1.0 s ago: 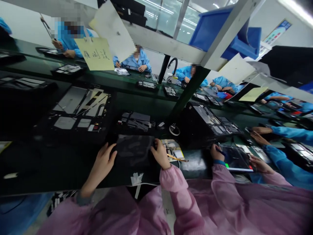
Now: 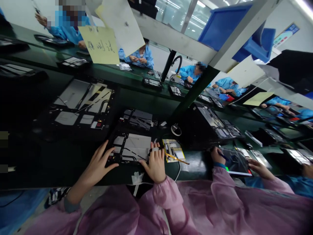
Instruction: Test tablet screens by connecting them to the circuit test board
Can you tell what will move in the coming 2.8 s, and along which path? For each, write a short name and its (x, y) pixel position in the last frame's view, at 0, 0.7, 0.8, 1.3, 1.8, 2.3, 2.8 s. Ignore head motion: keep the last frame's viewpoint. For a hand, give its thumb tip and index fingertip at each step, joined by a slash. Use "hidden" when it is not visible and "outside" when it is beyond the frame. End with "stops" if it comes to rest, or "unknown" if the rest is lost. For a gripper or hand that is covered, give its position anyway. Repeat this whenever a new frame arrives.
black tablet screen panel: (131, 148) (136, 152) (135, 158) (147, 103) (144, 100) (142, 101) (142, 101)
black tablet screen panel: (137, 120) (137, 120) (137, 120) (137, 120) (137, 120) (131, 133) (137, 148)
left hand: (116, 161)/(115, 149) (112, 156)/(110, 150) (117, 156)/(116, 151) (122, 144)/(126, 141) (127, 144)/(129, 142) (115, 146)/(115, 142) (76, 139)/(63, 135)
right hand: (139, 160)/(151, 143) (133, 172)/(137, 151) (136, 171)/(137, 152) (157, 123)/(155, 108) (143, 106)/(144, 99) (131, 128)/(134, 120) (122, 90)/(122, 89)

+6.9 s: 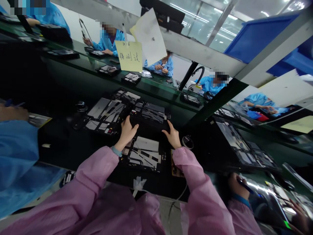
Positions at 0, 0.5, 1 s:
left hand: (137, 124)/(130, 115) (136, 117)/(134, 113) (137, 123)/(135, 116)

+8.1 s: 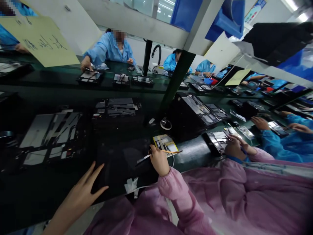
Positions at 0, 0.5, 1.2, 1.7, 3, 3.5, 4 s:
black tablet screen panel: (123, 163) (118, 161) (126, 151) (124, 145) (124, 148) stops
black and silver pen: (143, 159) (142, 156) (165, 141) (161, 139) (164, 148) stops
right hand: (151, 152)/(150, 148) (147, 148)/(143, 143) (164, 146)/(159, 142) (155, 142)/(152, 139) (156, 154)/(158, 142) (155, 155)/(158, 142) (156, 154)/(156, 149)

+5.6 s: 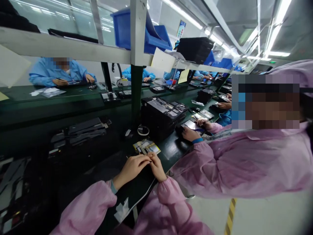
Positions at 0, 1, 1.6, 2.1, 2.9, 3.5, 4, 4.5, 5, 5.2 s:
left hand: (148, 161)/(151, 161) (144, 158)/(144, 160) (144, 158)/(143, 160) (144, 158)/(143, 160) (144, 158)/(145, 159) (143, 159)/(143, 163) (143, 161)/(143, 163) (144, 158)/(145, 157) (116, 157)/(117, 146) (78, 174)/(78, 166)
right hand: (148, 157)/(146, 161) (147, 158)/(145, 158) (147, 158)/(145, 159) (147, 158)/(145, 159) (147, 159)/(145, 160) (145, 160)/(145, 162) (149, 144)/(146, 144) (145, 145)/(142, 142) (151, 140)/(147, 138) (157, 139)/(153, 137)

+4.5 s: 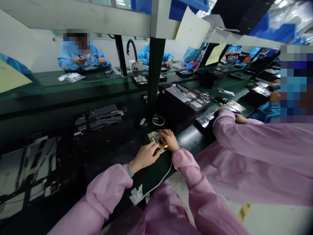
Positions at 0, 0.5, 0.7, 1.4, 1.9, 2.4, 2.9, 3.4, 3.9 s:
black tablet screen panel: (112, 162) (112, 162) (115, 170) (110, 172) (121, 158) (117, 161) (117, 162) (121, 161) (118, 163)
left hand: (159, 151)/(160, 150) (131, 149)/(132, 137) (97, 159)/(97, 151) (81, 172)/(82, 163) (91, 151)/(98, 145) (95, 156)/(98, 148) (88, 154)/(99, 149) (98, 158)/(99, 150) (87, 158)/(93, 151)
right hand: (160, 136)/(157, 133) (166, 132)/(162, 130) (173, 133)/(169, 129) (136, 164)/(129, 156) (141, 162)/(137, 152) (116, 146)/(110, 141) (99, 149)/(97, 152) (171, 143)/(173, 142) (185, 139)/(186, 137)

